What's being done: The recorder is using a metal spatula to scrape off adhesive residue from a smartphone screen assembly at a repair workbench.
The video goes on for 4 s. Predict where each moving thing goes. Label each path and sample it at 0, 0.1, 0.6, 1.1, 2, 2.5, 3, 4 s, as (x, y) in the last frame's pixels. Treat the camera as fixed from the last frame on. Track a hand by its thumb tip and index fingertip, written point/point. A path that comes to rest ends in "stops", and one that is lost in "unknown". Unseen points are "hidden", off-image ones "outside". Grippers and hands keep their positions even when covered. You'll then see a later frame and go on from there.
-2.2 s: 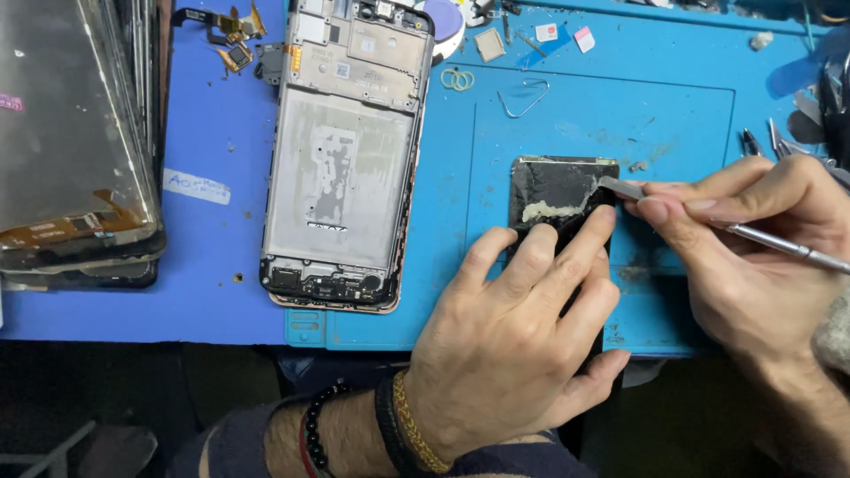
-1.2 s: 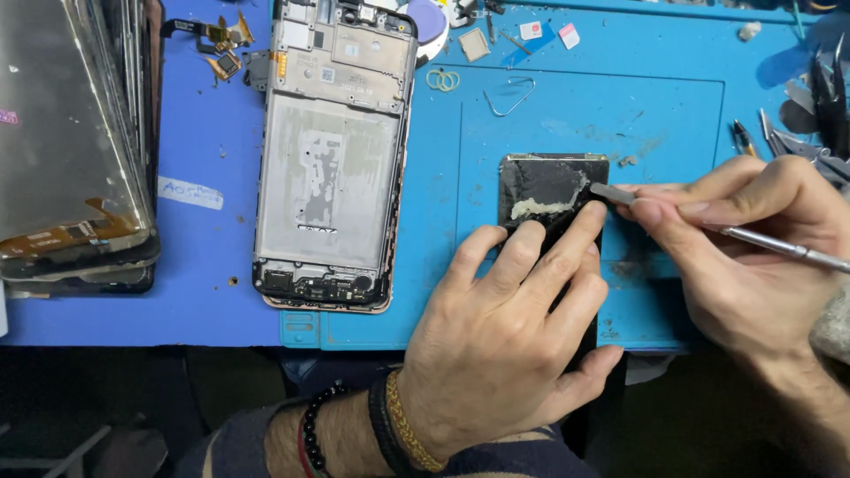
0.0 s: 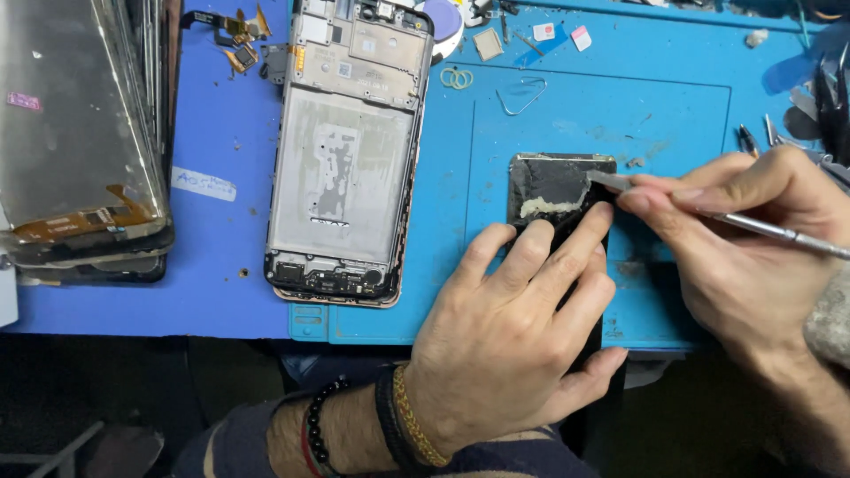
metal spatula: (762, 228) (766, 240) (765, 238) (759, 231) (801, 231) (798, 216) (815, 214) (755, 297)
black phone screen panel: (560, 270) (560, 270) (560, 270) (560, 270) (560, 270) (560, 270) (560, 270) (542, 254)
left hand: (614, 359)/(597, 270) (612, 360)/(597, 265) (611, 356)/(596, 269) (609, 353)/(596, 262) (612, 355)/(599, 258) (648, 369)/(604, 231) (565, 393)/(619, 263) (648, 418)/(583, 259)
right hand: (646, 190)/(701, 209) (656, 202)/(720, 217) (653, 197)/(714, 224) (652, 203)/(707, 219) (693, 194)/(747, 194) (692, 202)/(737, 194) (679, 196)/(709, 183) (634, 217)/(670, 242)

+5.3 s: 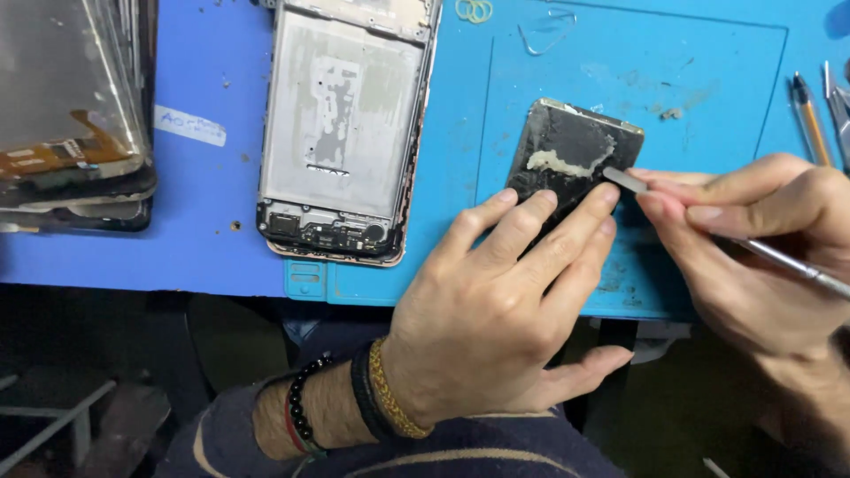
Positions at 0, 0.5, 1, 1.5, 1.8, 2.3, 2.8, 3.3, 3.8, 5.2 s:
metal spatula: (781, 259) (774, 271) (770, 265) (769, 264) (769, 261) (778, 267) (778, 261) (771, 255) (773, 259) (774, 240)
right hand: (657, 189)/(727, 211) (651, 196)/(706, 222) (652, 201)/(710, 226) (654, 195)/(710, 226) (650, 192)/(706, 221) (658, 197)/(710, 224) (643, 195)/(710, 218) (644, 198)/(705, 226) (637, 192)/(699, 226) (643, 180)/(702, 205)

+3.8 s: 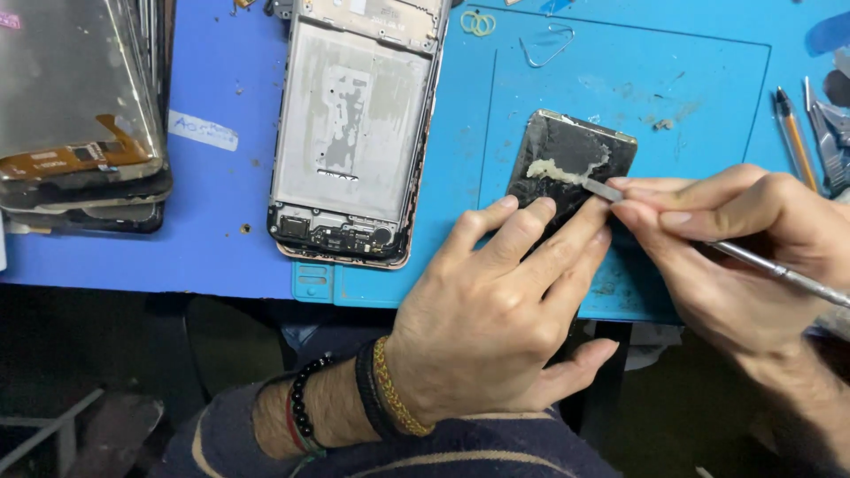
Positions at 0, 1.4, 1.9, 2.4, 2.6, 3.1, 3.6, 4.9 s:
metal spatula: (757, 262) (759, 248) (762, 252) (777, 261) (781, 237) outside outside hidden
left hand: (601, 351)/(600, 231) (602, 355)/(601, 234) (602, 353)/(603, 231) (597, 354)/(602, 230) (602, 363)/(609, 233) (608, 379)/(627, 237) (597, 346)/(606, 265) unknown
right hand: (631, 200)/(688, 231) (636, 189)/(692, 212) (631, 194)/(695, 230) (659, 191)/(723, 214) (664, 176)/(721, 210) outside/(801, 178) outside/(792, 177) outside/(771, 184)

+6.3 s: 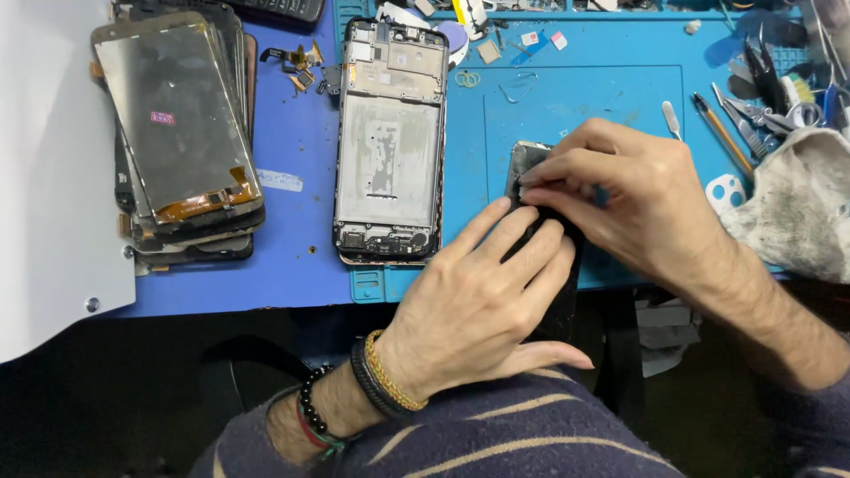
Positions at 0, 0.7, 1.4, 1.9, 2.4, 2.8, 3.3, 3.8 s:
black phone screen panel: (542, 243) (542, 233) (557, 234) stops
pale clump of adhesive: (527, 190) (564, 187) (681, 193) hidden hidden hidden hidden hidden
thin strip of adhesive: (570, 178) (570, 178) (570, 178) (565, 176) (557, 183) (570, 188) (600, 197) (574, 190)
left hand: (588, 370)/(560, 245) (596, 361)/(552, 246) (587, 361)/(549, 250) (583, 321)/(560, 239) (567, 247)/(549, 182) (570, 243)/(548, 180) (557, 210)/(540, 179) (555, 223)/(545, 188)
right hand: (541, 201)/(535, 177) (582, 189)/(587, 168) (686, 195)/(682, 182) (567, 200)/(565, 160) (570, 190)/(573, 164) (593, 191)/(598, 172) (639, 197)/(644, 187) (600, 194)/(597, 170)

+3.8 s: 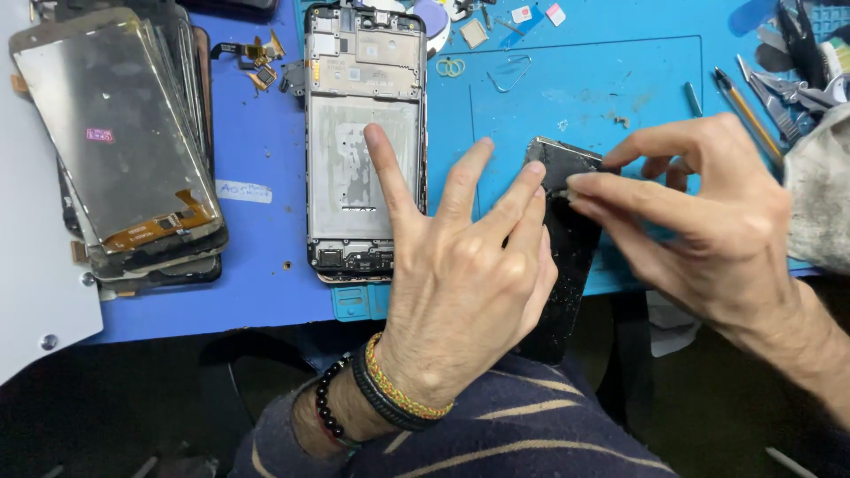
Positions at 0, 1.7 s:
stained white cloth: (821, 193) (795, 208)
left hand: (540, 234)/(528, 194) (558, 247)/(525, 199)
right hand: (590, 198)/(585, 174) (795, 195)/(789, 195)

